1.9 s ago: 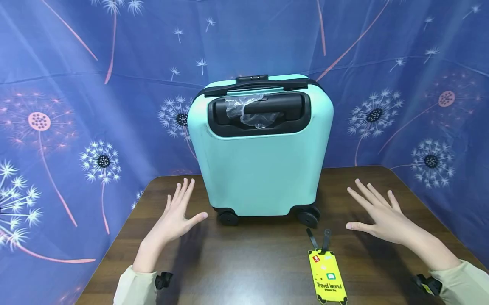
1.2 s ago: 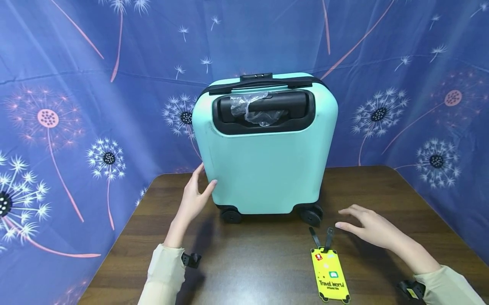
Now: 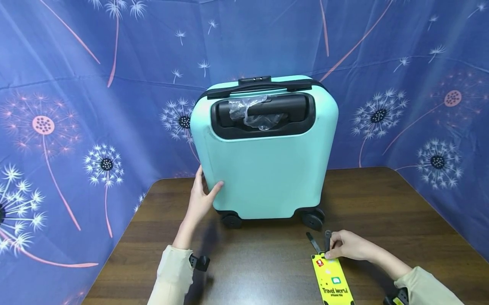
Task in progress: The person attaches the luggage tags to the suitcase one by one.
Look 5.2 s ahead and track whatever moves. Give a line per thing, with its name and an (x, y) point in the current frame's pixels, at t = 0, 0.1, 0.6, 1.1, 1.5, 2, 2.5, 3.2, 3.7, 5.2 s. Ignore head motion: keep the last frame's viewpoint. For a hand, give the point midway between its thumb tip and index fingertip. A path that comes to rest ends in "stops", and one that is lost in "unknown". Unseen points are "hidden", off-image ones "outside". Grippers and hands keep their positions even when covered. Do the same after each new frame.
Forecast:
yellow luggage tag with black strap: (332, 280) (332, 279) (330, 273) (334, 272) (337, 270) (339, 261) (347, 236) (349, 203) (345, 179) (296, 127)
right hand: (335, 259) (334, 258) (331, 251) (333, 248) (338, 246) (343, 239) (355, 215) (363, 182) (363, 154) (306, 90)

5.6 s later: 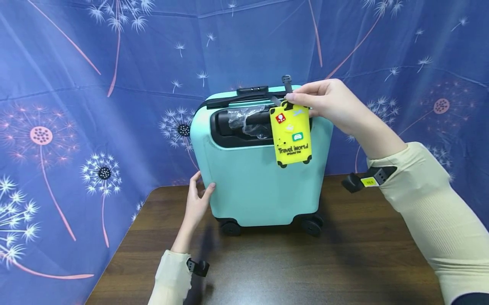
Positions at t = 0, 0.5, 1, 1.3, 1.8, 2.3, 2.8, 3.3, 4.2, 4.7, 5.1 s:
yellow luggage tag with black strap: (291, 135) (289, 131) (287, 123) (286, 125) (288, 120) (284, 119) (283, 118) (281, 117) (280, 118) stops
left hand: (212, 177) (212, 177) (212, 177) (212, 177) (212, 178) (204, 172) (192, 109) (231, 81) (259, 89) (257, 87) (259, 82)
right hand: (292, 98) (283, 95) (278, 90) (276, 91) (275, 93) (273, 92) (273, 93) (272, 94) (271, 96) (271, 95) (271, 89)

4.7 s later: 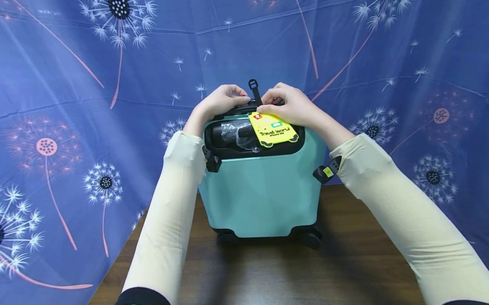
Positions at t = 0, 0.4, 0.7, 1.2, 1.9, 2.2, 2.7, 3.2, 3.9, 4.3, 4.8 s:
yellow luggage tag with black strap: (273, 128) (271, 127) (266, 128) (265, 128) (267, 129) (267, 128) (268, 129) (265, 132) stops
right hand: (265, 106) (265, 100) (263, 96) (259, 95) (262, 96) (255, 85) (257, 91) (259, 93) (263, 90) (263, 88) (259, 84)

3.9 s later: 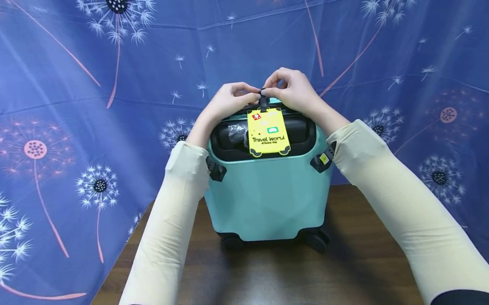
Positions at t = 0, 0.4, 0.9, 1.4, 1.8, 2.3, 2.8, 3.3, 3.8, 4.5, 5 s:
right hand: (268, 89) (268, 87) (264, 83) (265, 82) (263, 83) (265, 82) (267, 78) (264, 78) (265, 85) (269, 90) (269, 90)

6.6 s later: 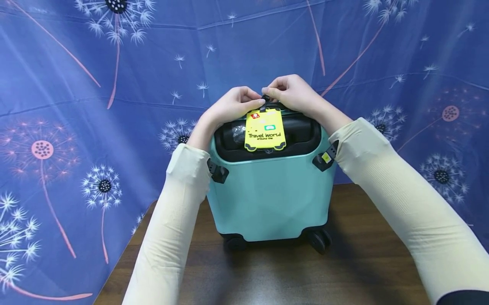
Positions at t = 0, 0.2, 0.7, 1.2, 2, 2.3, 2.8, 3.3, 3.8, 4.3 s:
yellow luggage tag with black strap: (265, 130) (265, 129) (265, 129) (265, 129) (265, 129) (265, 128) (270, 129) (273, 129) (275, 134) (276, 133)
left hand: (267, 101) (267, 100) (267, 99) (268, 98) (270, 101) (269, 102) (269, 104) (276, 141) (272, 136) (274, 136)
right hand: (269, 92) (270, 91) (269, 91) (271, 90) (270, 84) (269, 82) (268, 84) (274, 89) (276, 89) (277, 86)

